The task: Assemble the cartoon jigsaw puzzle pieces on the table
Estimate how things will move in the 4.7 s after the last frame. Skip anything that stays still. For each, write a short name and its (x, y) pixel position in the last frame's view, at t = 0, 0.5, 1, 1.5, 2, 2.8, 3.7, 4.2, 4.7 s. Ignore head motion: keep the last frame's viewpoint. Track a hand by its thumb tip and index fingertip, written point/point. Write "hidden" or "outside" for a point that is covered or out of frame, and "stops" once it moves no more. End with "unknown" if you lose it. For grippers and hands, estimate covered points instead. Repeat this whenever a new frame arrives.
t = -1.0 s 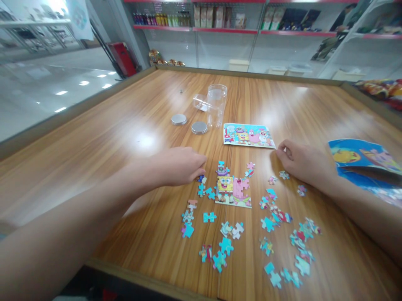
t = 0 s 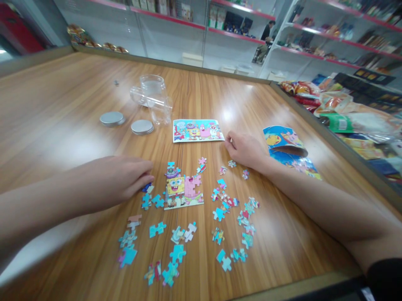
dark blue puzzle piece: (148, 188) (148, 188) (147, 190) (147, 179) hidden hidden hidden hidden hidden
assembled SpongeBob puzzle section: (184, 191) (184, 191) (184, 191) (184, 191) (186, 191) (190, 192) (190, 192) (190, 189) (191, 186)
left hand: (151, 177)/(140, 184) (153, 177)/(142, 184) (149, 182)/(133, 183) (153, 176)/(141, 179) (173, 183)/(169, 188) (172, 191)/(169, 195) (174, 192)/(169, 198) (174, 191)/(171, 196) (166, 185)/(162, 191)
right hand: (228, 142)/(228, 144) (227, 142)/(228, 144) (228, 142)/(230, 144) (228, 143)/(230, 144) (227, 143)/(231, 145) (228, 143)/(230, 144) (215, 163)/(214, 157) (201, 201)/(198, 191) (200, 198)/(200, 190)

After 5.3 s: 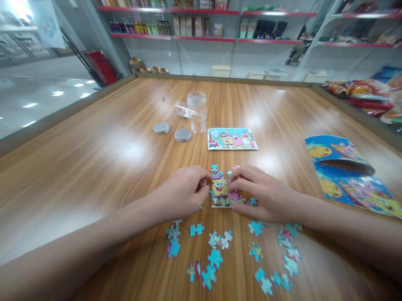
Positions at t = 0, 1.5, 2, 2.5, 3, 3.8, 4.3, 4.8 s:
assembled SpongeBob puzzle section: (227, 193) (228, 193) (229, 201) stops
left hand: (208, 185)/(213, 186) (197, 185)/(195, 186) (204, 190)/(200, 192) (205, 191)/(200, 192) (204, 192)/(199, 192) (204, 191)/(197, 194) (213, 201)/(221, 198) (213, 212)/(231, 200)
right hand: (234, 206)/(230, 194) (236, 201)/(227, 192) (244, 172)/(245, 179) (242, 176)/(244, 183) (245, 168)/(245, 176) (249, 160)/(243, 157) (244, 169)/(236, 170) (248, 168)/(241, 165)

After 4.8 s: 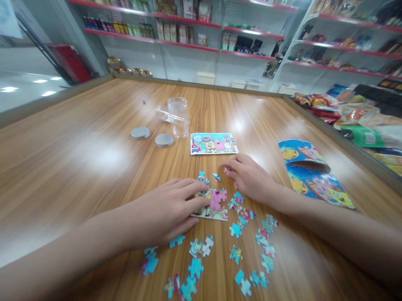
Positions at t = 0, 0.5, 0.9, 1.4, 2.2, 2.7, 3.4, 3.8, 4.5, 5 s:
pink puzzle piece: (225, 171) (228, 170) (228, 170) (230, 171) (217, 195) stops
right hand: (229, 171)/(223, 169) (231, 171)/(231, 171) (231, 171)/(231, 173) (231, 172)/(233, 171) (218, 198)/(219, 196) (220, 199)/(216, 200) (218, 201)/(217, 203) (218, 202)/(217, 202) (219, 201)/(214, 200) (218, 198)/(215, 199)

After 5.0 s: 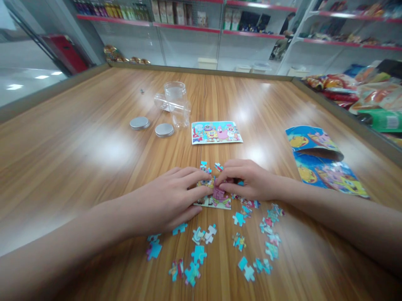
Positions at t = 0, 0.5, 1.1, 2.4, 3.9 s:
right hand: (221, 187)/(217, 189) (223, 189)/(218, 188) (225, 189)/(220, 191) (222, 198)/(219, 193) (222, 197)/(223, 189)

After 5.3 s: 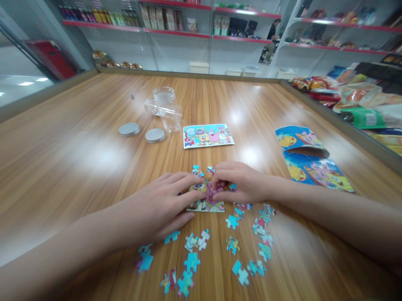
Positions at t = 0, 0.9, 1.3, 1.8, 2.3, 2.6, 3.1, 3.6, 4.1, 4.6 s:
pink puzzle piece: (212, 193) (213, 191) (215, 187) (216, 189) (216, 195) (219, 200) (219, 195) (218, 195) stops
left hand: (193, 212)/(213, 196) (192, 213)/(212, 198) (192, 213)/(213, 196) (193, 213)/(214, 195) (193, 212)/(212, 196) (192, 213)/(212, 196) (193, 212)/(213, 195) (193, 212)/(213, 196) (190, 207)/(214, 194) (188, 205)/(213, 194)
right hand: (214, 201)/(215, 193) (216, 195)/(214, 194) (219, 188)/(214, 191) (218, 192)/(219, 191) (219, 202)/(220, 197) (222, 210)/(223, 202) (222, 196)/(224, 196) (220, 201)/(224, 197) (216, 198)/(224, 193) (217, 199)/(224, 193)

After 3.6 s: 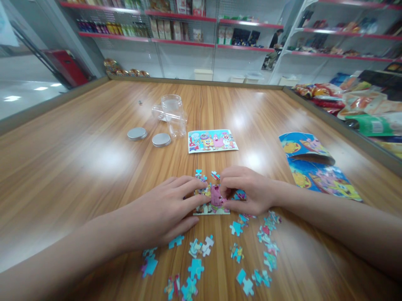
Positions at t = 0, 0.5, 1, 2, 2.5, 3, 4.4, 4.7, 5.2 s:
left hand: (197, 217)/(217, 201) (194, 211)/(218, 199) stops
right hand: (224, 206)/(228, 202) (220, 203)/(228, 198) (221, 204)/(228, 199) (227, 203)/(232, 196) (226, 206)/(234, 199) (227, 205)/(230, 198) (224, 202)/(225, 197) stops

